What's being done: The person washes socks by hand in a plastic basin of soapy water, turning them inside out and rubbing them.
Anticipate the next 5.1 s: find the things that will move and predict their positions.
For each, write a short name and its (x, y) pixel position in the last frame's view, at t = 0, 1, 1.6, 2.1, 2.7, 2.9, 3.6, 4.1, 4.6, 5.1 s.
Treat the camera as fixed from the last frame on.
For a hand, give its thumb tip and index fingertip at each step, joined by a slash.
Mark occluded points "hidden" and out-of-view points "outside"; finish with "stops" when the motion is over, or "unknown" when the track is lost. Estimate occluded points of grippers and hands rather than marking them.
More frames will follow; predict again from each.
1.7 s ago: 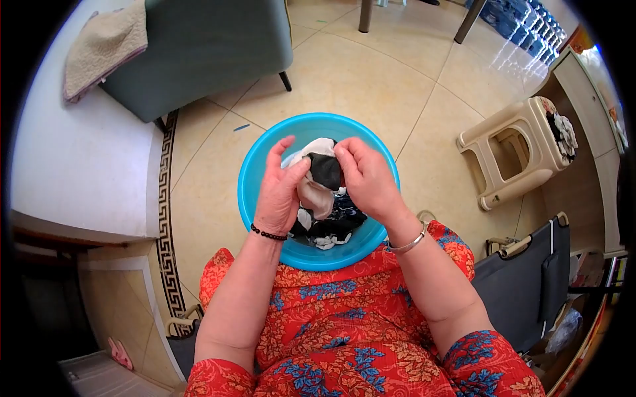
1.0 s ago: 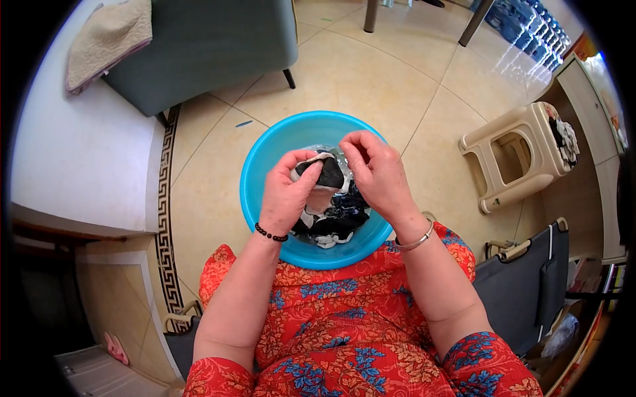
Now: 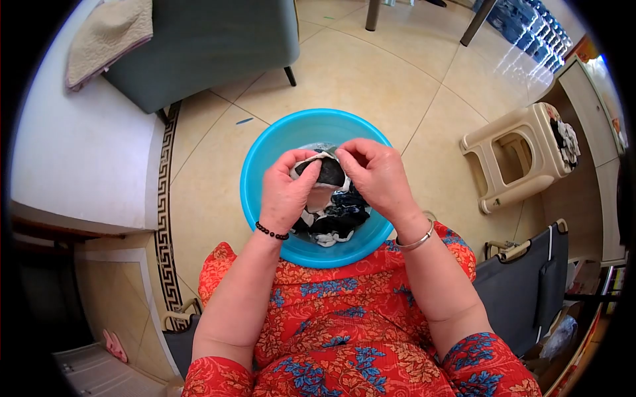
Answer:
white sock with dark gray heel and toe: (322, 182) (319, 180) (321, 183) (322, 184) (323, 181) (322, 180) (329, 176) (355, 171) (317, 179) (317, 179)
left hand: (318, 163)/(318, 158) (325, 167)/(322, 162) (320, 166)/(320, 161) (320, 165)/(319, 160) (322, 165)/(321, 155) (323, 166)/(318, 142) (305, 154)/(307, 143) (335, 184)/(342, 178) (313, 172)/(317, 143) (312, 162)/(320, 146)
right hand: (344, 153)/(345, 153) (332, 165)/(332, 158) (351, 149)/(355, 153) (348, 148)/(349, 152) (350, 142)/(352, 149) (348, 145)/(349, 152) (354, 134)/(343, 152) (390, 124)/(370, 128) (345, 163)/(349, 162) (342, 158)/(343, 152)

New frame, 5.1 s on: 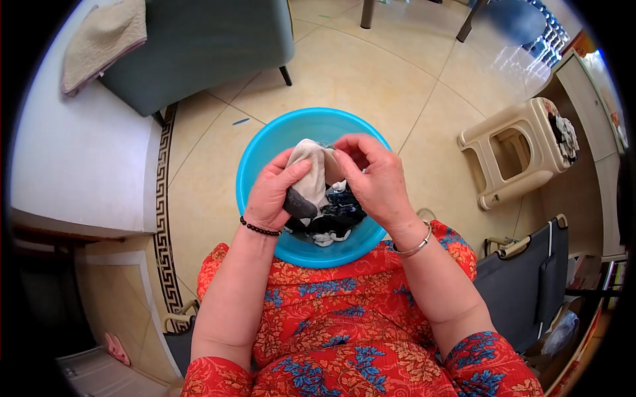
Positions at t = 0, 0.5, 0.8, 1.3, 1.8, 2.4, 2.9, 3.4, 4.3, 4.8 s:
white sock with dark gray heel and toe: (312, 179) (320, 181) (322, 179) (324, 191) (311, 189) stops
left hand: (307, 162)/(315, 146) (316, 168)/(319, 149) (314, 167)/(319, 149) (322, 176)/(328, 164) (312, 167)/(323, 161) (311, 159)/(324, 162) (314, 166)/(321, 164) (318, 168)/(323, 166) (302, 159)/(318, 159) (310, 164)/(323, 159)
right hand: (336, 157)/(337, 151) (338, 159)/(339, 154) (357, 142)/(355, 148) (337, 155)/(332, 159) (333, 159)/(329, 161) (333, 152)/(338, 175) (332, 162)/(331, 159) (339, 160)/(342, 160) (330, 165)/(327, 163) (328, 162)/(329, 168)

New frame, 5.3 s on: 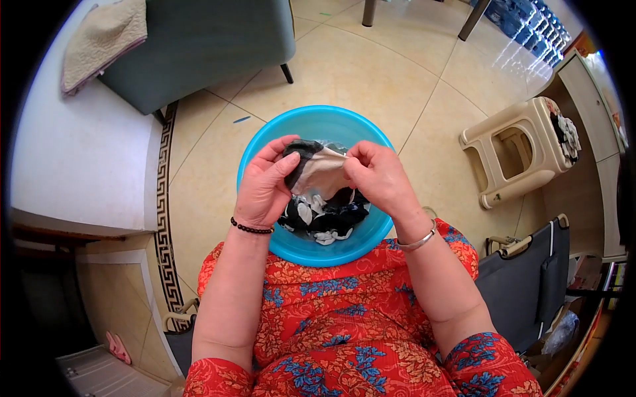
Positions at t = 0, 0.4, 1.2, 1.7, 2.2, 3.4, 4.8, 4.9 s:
white sock with dark gray heel and toe: (317, 170) (318, 184) (328, 182) (321, 181) (320, 187) (320, 181) (338, 171) (332, 169)
left hand: (291, 156)/(296, 138) (308, 162)/(317, 149) (314, 168)/(324, 166) (305, 160)/(321, 161) (313, 164)/(325, 169) (298, 156)/(316, 158) (309, 163)/(317, 163) (300, 154)/(310, 154)
right hand: (348, 161)/(348, 167) (343, 155)/(342, 155) (339, 148)/(338, 156) (331, 164)/(334, 158) (330, 164)/(332, 160) (336, 159)/(337, 158) (357, 134)/(349, 147) (354, 135)/(346, 148)

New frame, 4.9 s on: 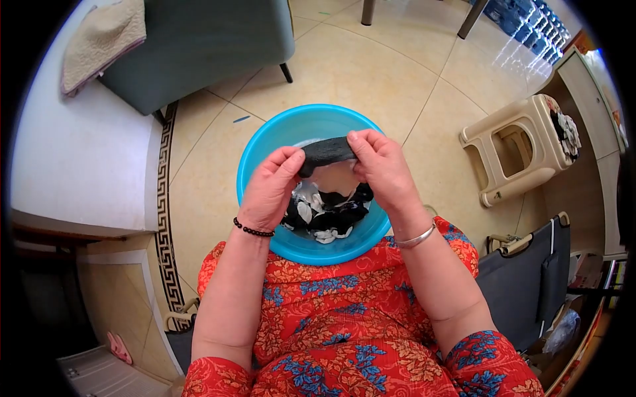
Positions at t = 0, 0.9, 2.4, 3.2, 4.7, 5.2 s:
white sock with dark gray heel and toe: (330, 167) (324, 170) (321, 187) (319, 158) (313, 157) (319, 162)
left hand: (298, 153)/(308, 152) (299, 156)/(309, 143) (317, 161)/(319, 156) (309, 140)/(306, 140) (298, 158)/(290, 153) (311, 164)/(310, 152)
right hand: (351, 133)/(344, 146) (343, 134)/(339, 155) (323, 151)/(329, 162) (326, 145)/(330, 136) (336, 155)/(335, 139) (321, 174)/(319, 157)

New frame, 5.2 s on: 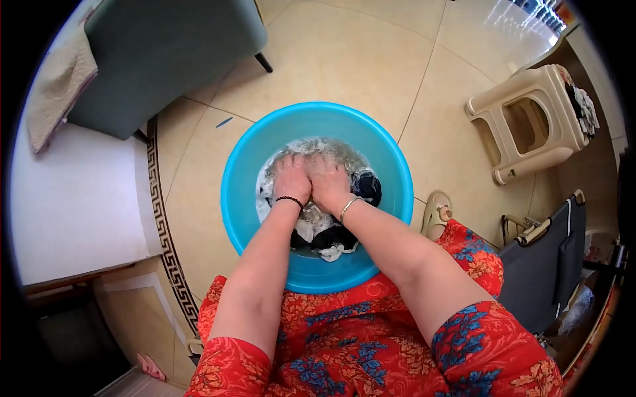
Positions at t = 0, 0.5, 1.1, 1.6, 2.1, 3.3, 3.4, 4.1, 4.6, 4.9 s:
white sock with dark gray heel and toe: (311, 167) (302, 155) (290, 209) (288, 205) (286, 206) (299, 209) (296, 209) (305, 214) (302, 212) (298, 216)
left hand: (301, 171)/(299, 157) (277, 138)/(287, 125) (258, 193)/(275, 182) (272, 191)/(285, 181) (268, 191)/(278, 184) (270, 188)/(294, 189) (265, 187)/(291, 186) (284, 195)/(300, 192) (289, 205)/(291, 190) (280, 201)/(281, 186)
right hand: (314, 182)/(310, 162) (306, 176)/(306, 166) (304, 196)/(301, 184) (326, 172)/(326, 172) (318, 183)/(323, 179) (320, 184)/(325, 184) (326, 179)/(330, 183) (314, 195)/(322, 191) (316, 191)/(320, 193) (305, 215)/(307, 211)

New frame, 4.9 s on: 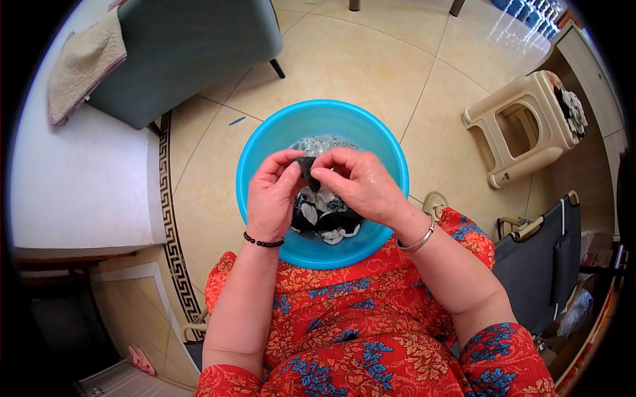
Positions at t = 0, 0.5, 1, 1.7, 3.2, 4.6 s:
left hand: (297, 165)/(298, 153) (309, 172)/(305, 162) (297, 163)/(297, 157) (307, 168)/(304, 160) (298, 159)/(298, 157) (315, 171)/(321, 165)
right hand: (318, 173)/(319, 173) (321, 167)/(321, 165) (329, 155)/(333, 162) (322, 166)/(321, 160) (313, 176)/(325, 170) (329, 155)/(327, 159)

